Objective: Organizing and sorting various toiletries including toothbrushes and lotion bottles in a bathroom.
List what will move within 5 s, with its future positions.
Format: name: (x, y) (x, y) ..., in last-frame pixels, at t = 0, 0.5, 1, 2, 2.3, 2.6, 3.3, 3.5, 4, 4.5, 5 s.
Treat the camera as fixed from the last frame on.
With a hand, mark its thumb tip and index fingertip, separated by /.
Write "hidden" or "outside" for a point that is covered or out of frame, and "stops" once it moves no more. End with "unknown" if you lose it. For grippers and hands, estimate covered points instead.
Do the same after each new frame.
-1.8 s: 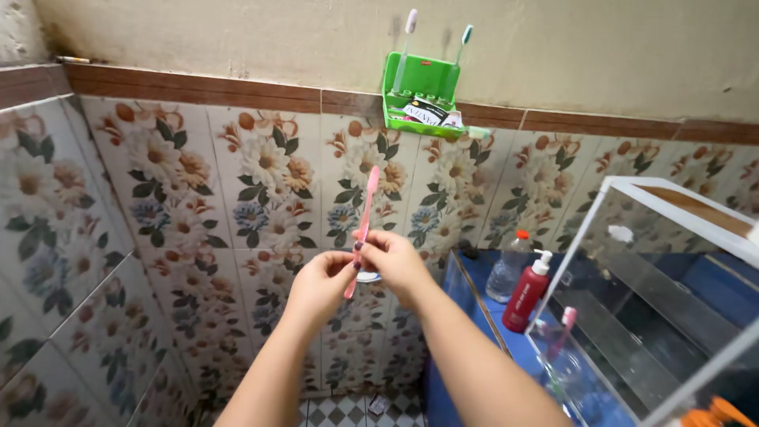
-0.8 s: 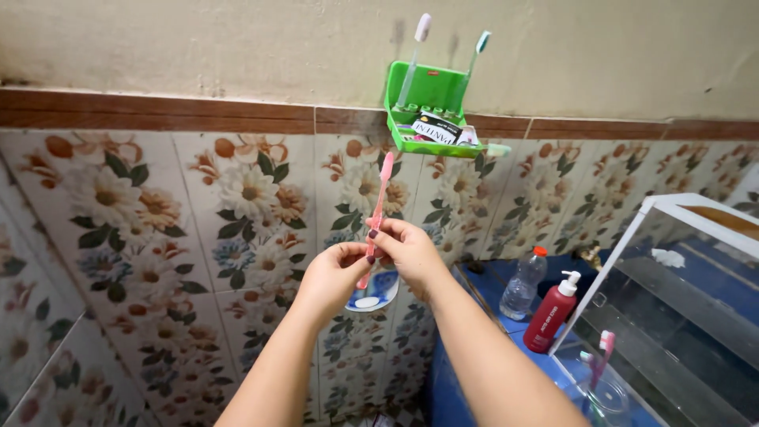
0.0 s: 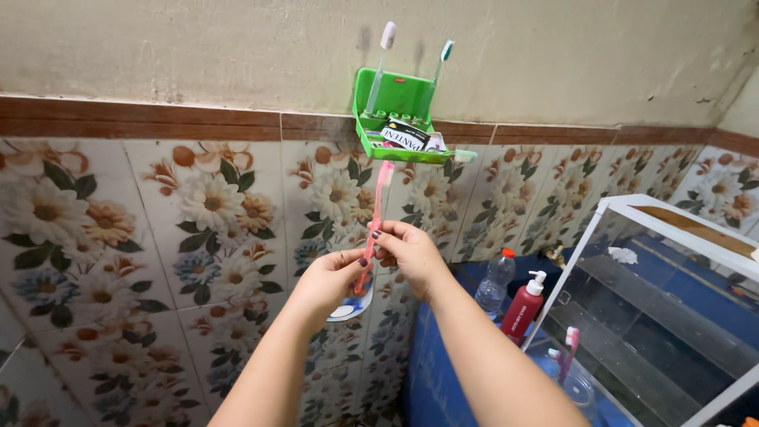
pink toothbrush: (375, 227) (378, 228) (394, 231) (479, 257) (482, 271) (480, 276) (547, 267) (587, 280) (631, 328) (596, 353) (583, 357)
left hand: (366, 259)/(375, 256) (365, 262)/(378, 253) (379, 264)/(389, 258) (453, 291)/(468, 295) (456, 293)/(467, 302) (461, 309)/(472, 305) (507, 312)/(517, 310) (534, 325)/(539, 323) (543, 368)/(538, 360) (553, 396)/(538, 372) (561, 390)/(545, 364)
right hand: (377, 232)/(369, 228) (380, 234)/(378, 231) (395, 237)/(393, 236) (477, 257)/(476, 260) (483, 265)/(484, 275) (483, 269)/(481, 280) (541, 271)/(541, 270) (580, 287)/(581, 283) (621, 341)/(621, 334) (594, 361)/(597, 354) (583, 369)/(587, 362)

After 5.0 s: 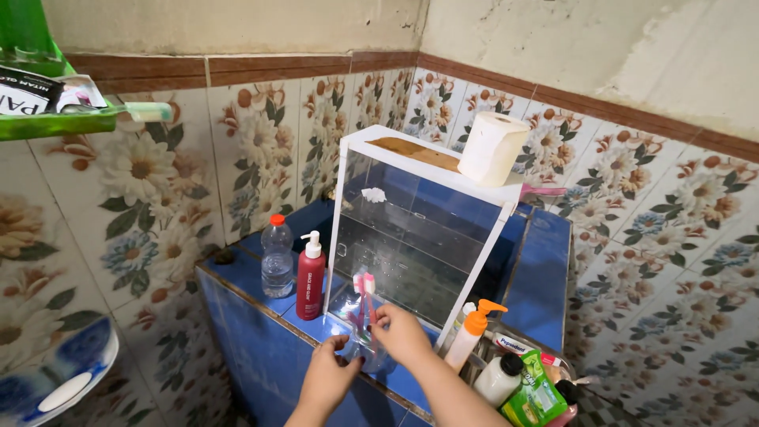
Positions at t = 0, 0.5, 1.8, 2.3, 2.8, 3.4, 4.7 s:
left hand: (360, 359)/(343, 338) (364, 354)/(346, 334) (348, 322)/(331, 300) (374, 328)/(353, 307) (399, 339)/(377, 318) (447, 380)/(430, 355) (573, 380)/(553, 362)
right hand: (373, 328)/(375, 319) (378, 328)/(379, 315) (381, 300)/(382, 281) (391, 311)/(391, 290) (416, 325)/(416, 304) (487, 370)/(491, 352) (635, 370)/(626, 353)

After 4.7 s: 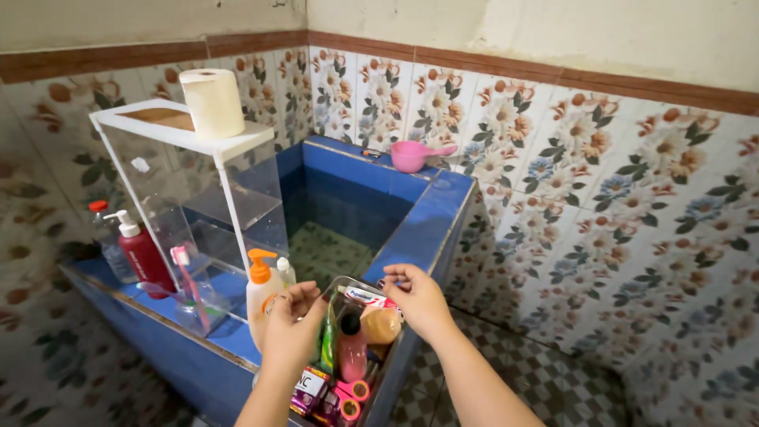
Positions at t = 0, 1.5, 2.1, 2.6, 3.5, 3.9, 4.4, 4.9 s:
purple toothbrush with capped head: hidden hidden hidden hidden (324, 279) (323, 252) stops
left hand: (324, 301)/(314, 289) (298, 285)/(280, 282) (290, 314)/(274, 314) (291, 337)/(280, 337) (288, 307)/(277, 307) (299, 288)/(287, 283) (328, 280)/(318, 275) (338, 284)/(330, 279)
right hand: (385, 285)/(386, 272) (327, 253)/(323, 245) (334, 305)/(315, 302) (326, 315)/(317, 315) (325, 282)/(319, 275) (323, 256)/(317, 249) (333, 252)/(322, 248) (334, 251)/(321, 249)

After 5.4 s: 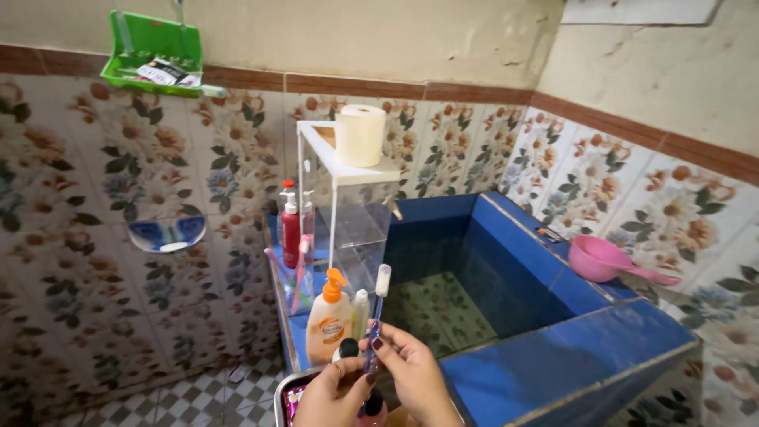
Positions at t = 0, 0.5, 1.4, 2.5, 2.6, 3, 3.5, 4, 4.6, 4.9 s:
purple toothbrush with capped head: (376, 326) (338, 331) (65, 341) (121, 242) (124, 239) (128, 226) (98, 190) (88, 163) (80, 153) (75, 150)
left hand: (370, 382)/(367, 368) (332, 391)/(334, 378) (70, 395)/(82, 379) (121, 278)/(132, 274) (127, 275)/(136, 271) (126, 259)/(131, 254) (93, 220)/(104, 217) (74, 184)/(91, 185) (72, 183)/(88, 183) (65, 181)/(83, 181)
right hand: (378, 342)/(369, 327) (339, 354)/(329, 335) (29, 356)/(36, 338) (107, 237)/(108, 232) (110, 232)/(110, 228) (116, 221)/(118, 217) (86, 185)/(93, 182) (80, 159)/(90, 158) (68, 146)/(84, 149) (64, 143)/(81, 144)

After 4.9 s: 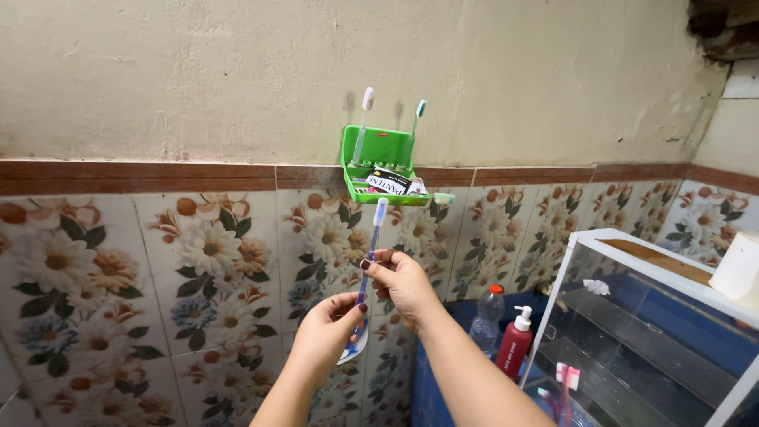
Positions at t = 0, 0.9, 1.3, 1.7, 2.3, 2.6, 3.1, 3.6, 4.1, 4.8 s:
purple toothbrush with capped head: (368, 267) (369, 266) (359, 260) (341, 261) (302, 267) (300, 266) (309, 264) (313, 264) (329, 262) (417, 276)
left hand: (364, 306)/(367, 301) (359, 306)/(361, 300) (346, 303)/(355, 296) (329, 302)/(342, 298) (289, 310)/(303, 305) (283, 321)/(296, 304) (279, 322)/(294, 304) (280, 313)/(297, 315) (308, 315)/(309, 309) (393, 327)/(393, 320)
right hand: (366, 262)/(369, 259) (371, 263)/(365, 259) (364, 262)/(359, 259) (347, 261)/(341, 258) (309, 263)/(303, 259) (307, 261)/(302, 259) (318, 255)/(316, 254) (321, 260)/(314, 259) (338, 262)/(325, 252) (423, 282)/(412, 267)

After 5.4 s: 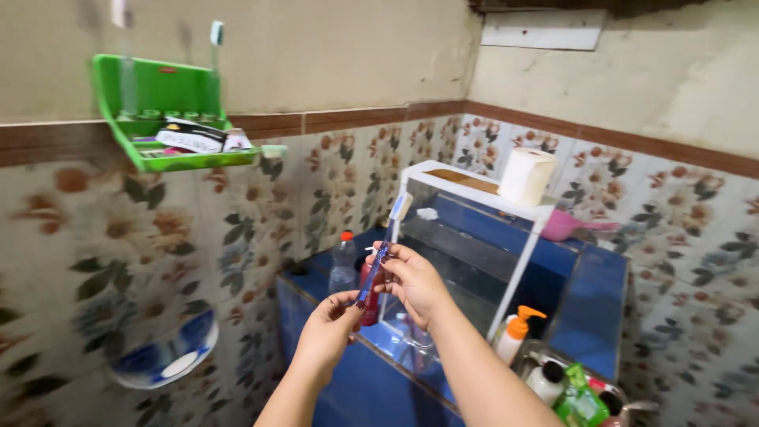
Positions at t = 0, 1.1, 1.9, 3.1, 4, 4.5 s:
pink toothbrush: (370, 340) (370, 340) (370, 340) (370, 340) (445, 241) (472, 201)
purple toothbrush with capped head: (382, 255) (446, 257) (454, 305) (439, 330) (433, 324) (447, 297)
clear toothbrush jar: (415, 349) (415, 349) (434, 329) (437, 329) (432, 328) (440, 301)
left hand: (362, 306)/(363, 299) (418, 295)/(418, 290) (436, 343)/(419, 309) (432, 337)/(418, 312) (431, 338)/(413, 321) (438, 310)/(424, 283)
right hand: (386, 260)/(374, 245) (448, 258)/(445, 248) (454, 308)/(456, 300) (436, 341)/(450, 317) (435, 343)/(447, 315) (449, 318)/(456, 287)

